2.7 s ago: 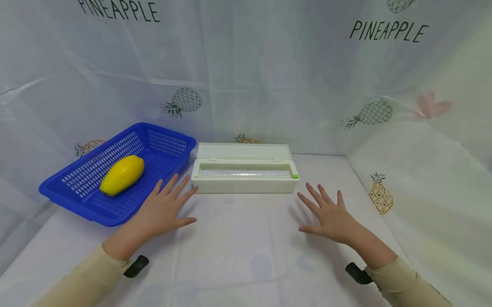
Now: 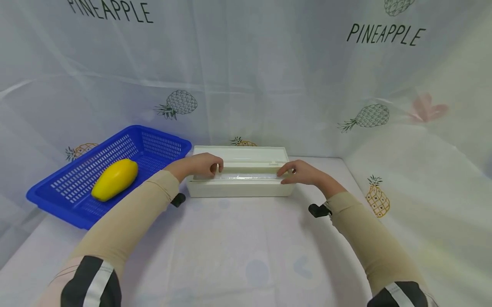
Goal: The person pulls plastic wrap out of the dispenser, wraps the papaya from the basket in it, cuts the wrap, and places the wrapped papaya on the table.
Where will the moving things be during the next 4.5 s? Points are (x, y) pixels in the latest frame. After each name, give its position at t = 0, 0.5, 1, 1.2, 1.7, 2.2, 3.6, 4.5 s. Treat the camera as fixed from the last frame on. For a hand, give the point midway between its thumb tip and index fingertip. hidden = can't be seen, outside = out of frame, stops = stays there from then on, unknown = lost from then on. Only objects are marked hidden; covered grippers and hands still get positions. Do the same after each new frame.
clear plastic wrap sheet: (246, 177) (245, 176) (246, 174) (246, 173) (246, 170) (246, 167) (249, 155) (249, 151)
left hand: (215, 175) (210, 175) (211, 170) (210, 168) (210, 162) (208, 160) (206, 145) (201, 139)
right hand: (282, 180) (282, 174) (284, 170) (284, 168) (286, 162) (286, 156) (295, 141) (299, 132)

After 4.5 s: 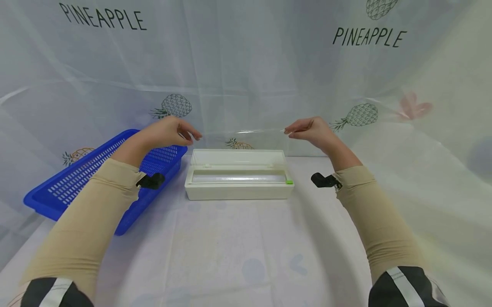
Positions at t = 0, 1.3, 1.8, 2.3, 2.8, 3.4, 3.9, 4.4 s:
clear plastic wrap sheet: (242, 151) (244, 141) (246, 134) (248, 130) (247, 130) (247, 128) (248, 148) (242, 185)
left hand: (194, 141) (195, 122) (198, 113) (195, 106) (193, 103) (191, 101) (184, 128) (174, 196)
right hand: (290, 132) (296, 117) (302, 105) (306, 98) (307, 96) (312, 92) (323, 124) (337, 188)

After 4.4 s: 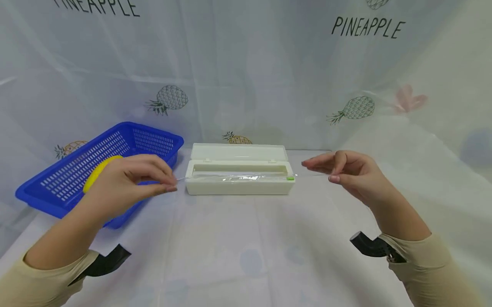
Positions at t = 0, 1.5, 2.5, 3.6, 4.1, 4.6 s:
white plastic wrap dispenser: (240, 171) (240, 171) (238, 172) (233, 156) stops
clear plastic wrap sheet: (241, 177) (237, 226) (236, 230) (235, 206) (231, 205) (231, 205)
left hand: (171, 189) (179, 300) (195, 177) (193, 161) (192, 157) (160, 149)
right hand: (336, 180) (305, 274) (290, 185) (278, 163) (276, 157) (254, 153)

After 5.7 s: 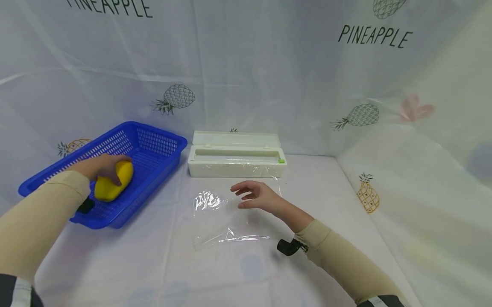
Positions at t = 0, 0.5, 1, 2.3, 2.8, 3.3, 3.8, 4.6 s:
yellow papaya: (114, 180) (126, 141) (191, 154) (239, 183) (241, 190) stops
left hand: (121, 174) (126, 133) (183, 142) (223, 181) (229, 189) (228, 189) (221, 188) (208, 246)
right hand: (236, 199) (235, 197) (229, 184) (257, 183) (258, 191) (256, 191) (263, 191) (285, 233)

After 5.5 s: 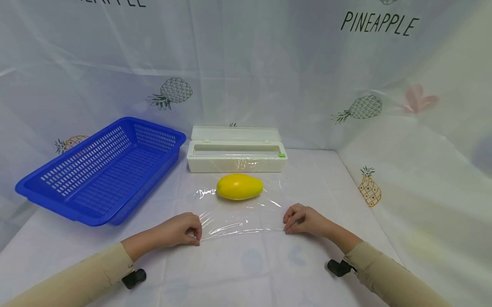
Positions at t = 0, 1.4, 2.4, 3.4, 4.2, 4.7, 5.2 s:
clear plastic wrap sheet: (240, 208) (243, 185) (241, 176) (240, 178) (238, 188) (238, 187) (235, 184)
left hand: (197, 246) (197, 187) (206, 167) (204, 175) (231, 190) (233, 184) (229, 178)
right hand: (289, 234) (291, 186) (280, 170) (274, 183) (251, 191) (243, 190) (238, 187)

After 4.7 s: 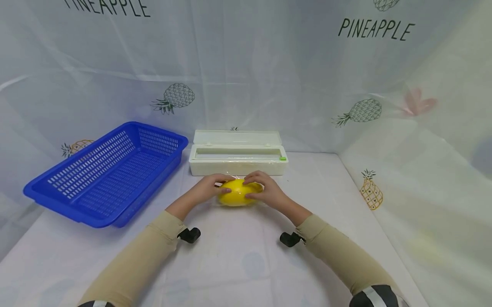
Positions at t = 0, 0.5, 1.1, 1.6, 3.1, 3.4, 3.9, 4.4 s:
yellow papaya: (239, 193) (235, 189) (235, 186) (238, 185) (238, 181) (238, 177) stops
clear plastic wrap sheet: (239, 189) (236, 187) (235, 184) (239, 183) (238, 179) (238, 175) stops
left hand: (234, 186) (231, 180) (233, 177) (235, 186) (233, 181) (232, 175) (230, 168) (230, 171)
right hand: (244, 192) (240, 189) (238, 185) (240, 181) (244, 183) (246, 177) stops

